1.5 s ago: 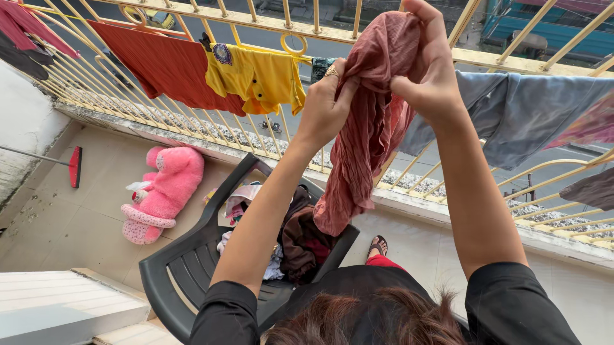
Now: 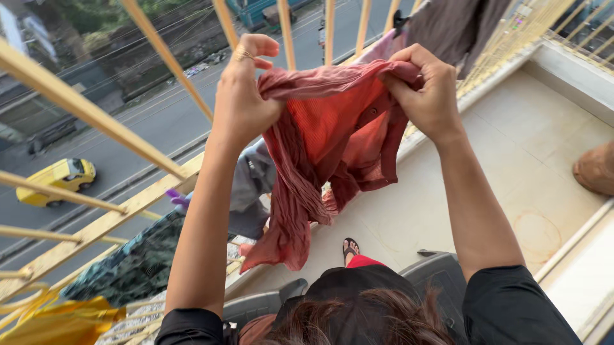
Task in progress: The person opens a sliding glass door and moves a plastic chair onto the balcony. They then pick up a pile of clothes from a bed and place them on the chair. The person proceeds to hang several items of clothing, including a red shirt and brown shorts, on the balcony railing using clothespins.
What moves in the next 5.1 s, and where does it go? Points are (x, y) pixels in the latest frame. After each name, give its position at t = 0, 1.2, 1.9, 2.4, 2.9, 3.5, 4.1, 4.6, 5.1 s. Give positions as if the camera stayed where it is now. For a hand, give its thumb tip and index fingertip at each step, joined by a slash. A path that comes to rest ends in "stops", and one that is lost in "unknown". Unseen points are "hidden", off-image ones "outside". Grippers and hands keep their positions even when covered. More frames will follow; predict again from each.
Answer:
red long-sleeved shirt: (326, 144) (607, 54) outside outside outside outside outside outside outside
left hand: (283, 88)/(276, 61) outside outside outside outside (603, 28)/(589, 34) outside (590, 32)/(575, 40) outside
right hand: (378, 74)/(387, 68) outside outside outside outside outside outside outside outside

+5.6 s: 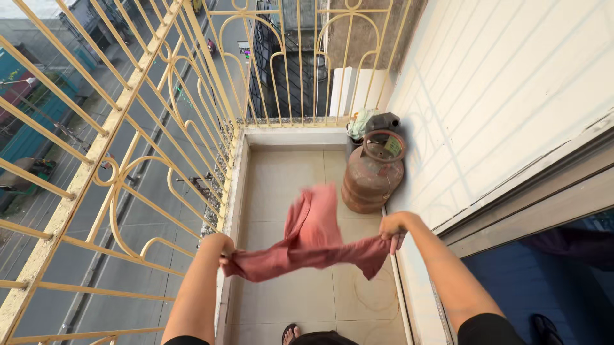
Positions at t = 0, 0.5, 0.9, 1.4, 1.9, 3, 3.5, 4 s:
red long-sleeved shirt: (309, 240) (282, 211) (300, 95) (264, 216) (223, 196) (171, 139) (115, 163) (2, 135)
left hand: (237, 221)/(232, 223) (187, 93)/(187, 99) (237, 182)/(228, 185) (171, 185)/(170, 194) (35, 221)/(24, 223) outside outside outside
right hand: (383, 235)/(380, 237) (374, 86)/(367, 89) (369, 177)/(370, 179) (359, 138)/(356, 138) (305, 92)/(303, 86) (168, 2)/(180, 18) outside/(65, 18) outside

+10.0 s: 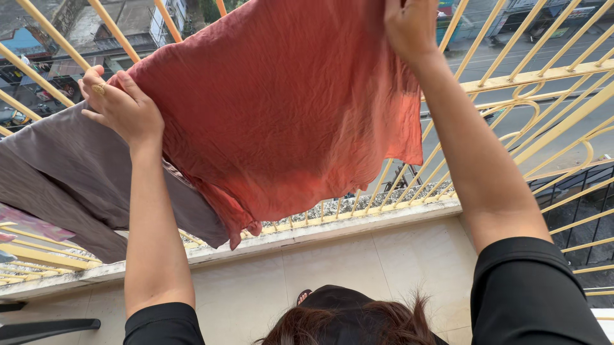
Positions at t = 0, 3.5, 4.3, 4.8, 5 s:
red long-sleeved shirt: (288, 115) outside outside hidden hidden
left hand: (124, 74)/(108, 68) outside outside (392, 115)/(382, 104) (325, 196)/(315, 188)

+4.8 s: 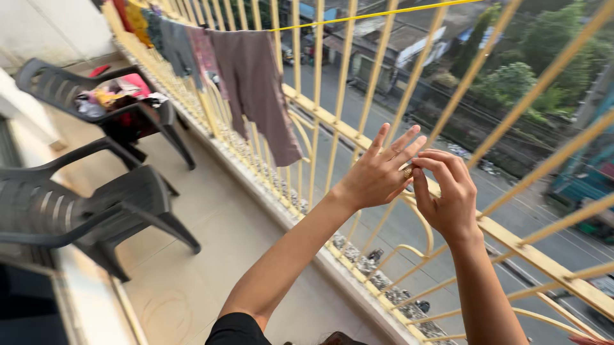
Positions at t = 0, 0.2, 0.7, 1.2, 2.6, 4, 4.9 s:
brown shorts: (125, 105) (125, 105) hidden hidden (111, 82) (96, 43) (99, 0)
left hand: (413, 178)/(414, 162) (292, 180)/(293, 167) (142, 202)/(139, 197) (114, 137)/(108, 131) (105, 100)/(104, 103) (115, 103)/(112, 108) (114, 39)/(109, 34)
right hand: (416, 168)/(417, 160) (287, 175)/(281, 166) (137, 199)/(119, 190) (122, 125)/(112, 122) (136, 89)/(139, 91) (102, 34)/(101, 35) outside

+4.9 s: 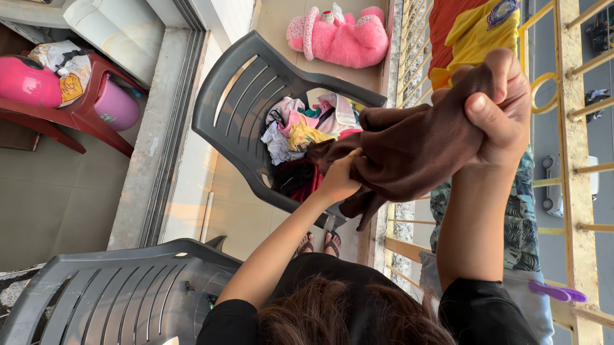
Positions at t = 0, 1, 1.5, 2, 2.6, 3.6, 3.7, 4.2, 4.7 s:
brown shorts: (413, 149) (387, 271) outside outside outside outside outside hidden outside
left hand: (364, 174)/(366, 146) (407, 239)/(423, 237) outside outside outside unknown
right hand: (470, 94)/(491, 95) (411, 254)/(455, 224) outside outside unknown

